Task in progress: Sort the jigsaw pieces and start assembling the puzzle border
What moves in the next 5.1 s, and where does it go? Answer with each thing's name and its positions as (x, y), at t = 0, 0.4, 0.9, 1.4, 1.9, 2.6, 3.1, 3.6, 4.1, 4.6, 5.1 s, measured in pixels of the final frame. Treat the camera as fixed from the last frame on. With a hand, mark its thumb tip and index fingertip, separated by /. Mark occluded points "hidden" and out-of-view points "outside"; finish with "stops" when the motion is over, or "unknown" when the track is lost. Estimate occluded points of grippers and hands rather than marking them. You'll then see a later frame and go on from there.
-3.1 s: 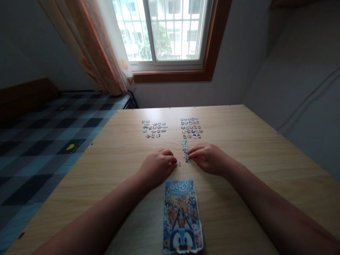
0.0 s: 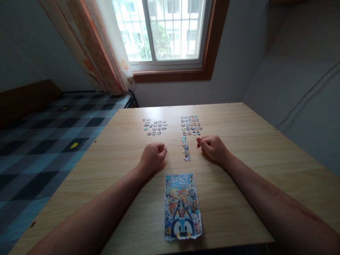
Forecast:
pinkish purple jigsaw piece: (149, 134) (149, 134) (149, 134) (149, 134) (158, 142) (173, 158) (174, 157) (177, 158) (180, 157) (182, 158) (188, 162)
left hand: (165, 148)/(157, 155) (165, 148)/(158, 154) (165, 145)/(158, 154) (154, 145)/(153, 146) (149, 142)/(147, 140) (170, 154)/(172, 157) (174, 159)/(177, 158) (176, 161)/(177, 159) (180, 157)/(180, 153) (181, 158)/(182, 156) (179, 161)/(188, 159)
right hand: (197, 139)/(204, 153) (197, 139)/(203, 153) (196, 139)/(201, 152) (196, 138)/(201, 151) (196, 138)/(202, 151) (195, 141)/(201, 153) (194, 143)/(201, 154) (190, 152)/(190, 154) (186, 158)/(184, 160) (187, 161)/(185, 163) (191, 164)/(190, 166)

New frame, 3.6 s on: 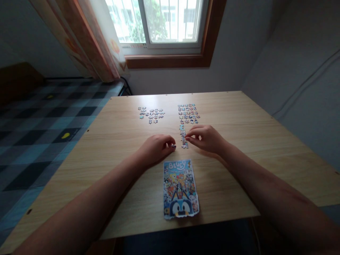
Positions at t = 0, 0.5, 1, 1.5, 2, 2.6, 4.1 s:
pinkish purple jigsaw piece: (174, 147) (177, 145) (179, 145) (185, 149) stops
left hand: (173, 149)/(174, 148) (177, 145)/(177, 141) (178, 146)/(179, 144) (176, 149)/(185, 147) (177, 148)/(185, 149) (174, 145)/(184, 144) (162, 149)/(164, 154)
right hand: (187, 139)/(187, 142) (183, 146)/(181, 148) (184, 149)/(182, 151) (188, 151)/(187, 154) (189, 151)/(186, 154) (192, 144)/(188, 147) (189, 139)/(202, 144)

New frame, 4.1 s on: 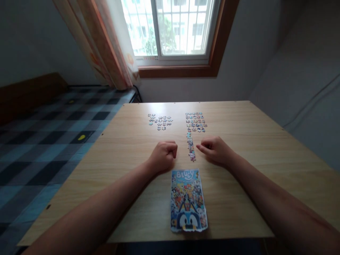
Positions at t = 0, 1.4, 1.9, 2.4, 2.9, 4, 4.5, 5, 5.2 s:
dark blue jigsaw piece: (169, 124) (169, 124) (169, 124) (169, 124) (169, 124) hidden (173, 148) stops
left hand: (170, 155)/(172, 159) (155, 143)/(156, 144) (152, 140)/(154, 141) (147, 137)/(150, 137) (160, 137)/(162, 130) (172, 146)/(176, 149) (169, 148)/(174, 145) (173, 150)/(175, 148) (165, 149)/(174, 148)

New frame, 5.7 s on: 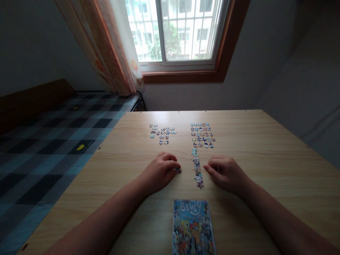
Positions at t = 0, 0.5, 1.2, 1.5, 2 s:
dark blue jigsaw piece: (179, 171) (175, 180) (197, 188) (203, 189) (203, 191)
left hand: (177, 171)/(181, 171) (172, 179)/(173, 179) (191, 186)/(193, 188) (198, 187)/(200, 188) (199, 190)/(201, 190)
right hand: (205, 167)/(216, 177) (204, 172)/(202, 173) (201, 175)/(199, 177) stops

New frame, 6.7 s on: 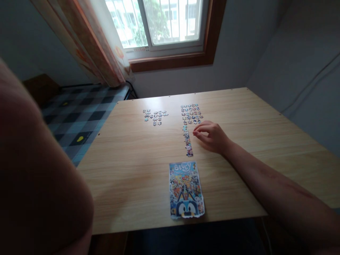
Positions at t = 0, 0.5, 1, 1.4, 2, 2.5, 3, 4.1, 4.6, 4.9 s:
right hand: (194, 133)/(194, 138) (194, 133)/(195, 138) (198, 128)/(202, 137) (200, 126)/(205, 136) (201, 125)/(206, 135) (202, 123)/(206, 134) (207, 117)/(209, 128) (201, 123)/(205, 134) (195, 126)/(196, 132) (194, 129)/(193, 130)

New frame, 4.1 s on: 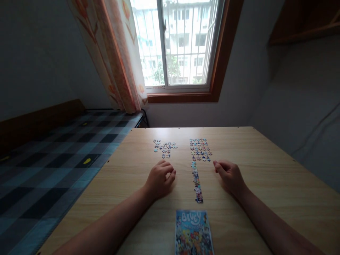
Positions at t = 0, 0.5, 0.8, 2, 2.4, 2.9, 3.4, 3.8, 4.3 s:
light blue jigsaw piece: (175, 147) hidden hidden hidden hidden (190, 161) stops
left hand: (174, 171)/(172, 180) (180, 157)/(176, 148) (181, 155)/(178, 152) (182, 163)/(183, 163) (184, 163)/(186, 162) (188, 161)/(190, 161) stops
right hand: (214, 163)/(218, 175) (208, 165)/(209, 171) (206, 167)/(204, 168) (199, 164)/(194, 162) stops

